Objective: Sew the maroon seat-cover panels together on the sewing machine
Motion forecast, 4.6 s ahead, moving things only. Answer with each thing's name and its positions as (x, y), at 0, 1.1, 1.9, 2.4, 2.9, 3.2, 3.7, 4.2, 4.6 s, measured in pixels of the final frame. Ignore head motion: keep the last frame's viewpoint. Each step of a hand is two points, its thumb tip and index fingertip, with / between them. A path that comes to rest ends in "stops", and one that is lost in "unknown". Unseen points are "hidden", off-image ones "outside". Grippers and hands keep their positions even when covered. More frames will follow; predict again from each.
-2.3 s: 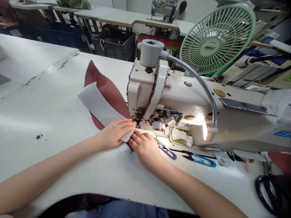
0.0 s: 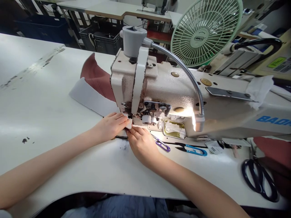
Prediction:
small curved maroon panel: (102, 84) (108, 77) (108, 76) (109, 76) (93, 102) (92, 100) (91, 96) (93, 94) (93, 94)
grey-backed fabric strip: (97, 102) (99, 96) (97, 96) (96, 96) (65, 132) (78, 123) (80, 117) stops
left hand: (123, 124)/(127, 125) (125, 116)/(125, 120) (126, 116)/(126, 121) (124, 113)/(126, 115) (103, 149)/(113, 143) (114, 147)/(119, 142) (114, 137)/(118, 132) (116, 140)/(120, 133) (113, 140)/(122, 136)
right hand: (130, 135)/(127, 132) (131, 128)/(127, 120) (160, 122)/(159, 123) (152, 124)/(157, 124) (134, 132)/(135, 133) (129, 140)/(123, 140) (126, 135)/(123, 133) (124, 138)/(125, 136) (124, 139)/(126, 137)

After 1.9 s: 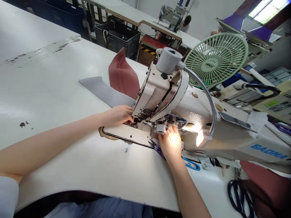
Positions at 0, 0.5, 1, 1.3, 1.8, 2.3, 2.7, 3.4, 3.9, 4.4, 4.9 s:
small curved maroon panel: (125, 79) (125, 79) (107, 101) (105, 98) (106, 94) (108, 93) (107, 93) (108, 94) (108, 94) (119, 87) (119, 83)
grey-backed fabric strip: (109, 95) (108, 94) (73, 125) (86, 117) (90, 113) (91, 112) (91, 112) (91, 113) (92, 113) (108, 105) (105, 102)
small white label: hidden hidden hidden (125, 141) (128, 138) (128, 140) (128, 140) (127, 138) (127, 133) hidden hidden
left hand: (132, 120)/(131, 124) (131, 116)/(132, 119) (106, 148)/(117, 144) (117, 149)/(122, 144) (119, 138)/(124, 134) (120, 141)/(125, 135) (117, 141)/(126, 139) (112, 141)/(123, 143) (115, 143)/(127, 136) (126, 129)/(135, 125) (126, 128)/(133, 126)
right hand: (162, 132)/(161, 132) (154, 131)/(159, 132) (138, 137)/(138, 138) (132, 144)/(125, 143) (131, 139)/(127, 136) (127, 141)/(128, 139) (127, 142)/(129, 140) (132, 147)/(125, 143) (128, 146)/(123, 141) (135, 135)/(133, 127) (135, 137)/(132, 131)

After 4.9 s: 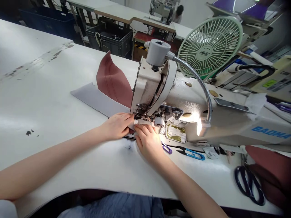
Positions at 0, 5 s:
right hand: (136, 134)/(133, 128) (34, 161)/(40, 135)

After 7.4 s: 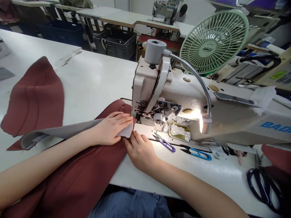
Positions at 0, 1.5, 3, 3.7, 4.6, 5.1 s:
grey-backed fabric strip: (75, 128) (85, 122) (91, 114) (97, 105) (98, 102) (97, 102)
large maroon panel: (77, 173) (89, 170) (86, 166) (79, 162) (79, 154) (85, 148)
left hand: (120, 133)/(133, 122) (128, 126)/(137, 123) (134, 121)/(137, 123) (133, 118)/(132, 121) (135, 113)/(134, 116) (136, 114)/(137, 117)
right hand: (128, 147)/(124, 136) (137, 143)/(130, 133) (131, 145)/(132, 134) (123, 139)/(129, 127) (124, 134)/(130, 121) (170, 131)/(165, 129)

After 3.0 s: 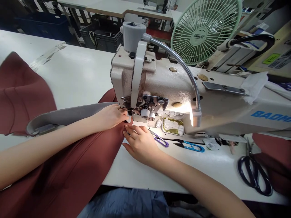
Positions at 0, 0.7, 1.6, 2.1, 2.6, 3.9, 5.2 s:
grey-backed fabric strip: (75, 114) (83, 104) (83, 100) (82, 101) (71, 115) (70, 127) (70, 127)
large maroon panel: (73, 170) (66, 165) (66, 157) (72, 150) (48, 183) (56, 181) (57, 181)
left hand: (125, 118)/(129, 119) (125, 115)/(124, 118) (126, 110)/(125, 113) (127, 110)/(129, 114) (116, 129)/(119, 133) (115, 133)/(123, 134) (111, 133)/(119, 131)
right hand: (123, 143)/(124, 131) (115, 137)/(121, 124) (115, 132)/(121, 118) (163, 125)/(158, 124) (154, 124)/(154, 125) (129, 129)/(130, 129) (124, 132)/(127, 129)

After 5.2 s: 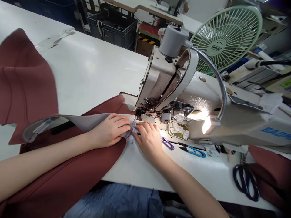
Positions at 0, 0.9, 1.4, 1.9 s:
small white label: (135, 130) (135, 129) (132, 129) (133, 121)
left hand: (120, 131)/(129, 130) (122, 134)/(132, 131) (119, 133)/(132, 129) (122, 130)/(133, 122)
right hand: (134, 132)/(136, 128) (139, 135)/(136, 135) (135, 134)/(132, 131) (138, 132)/(132, 126)

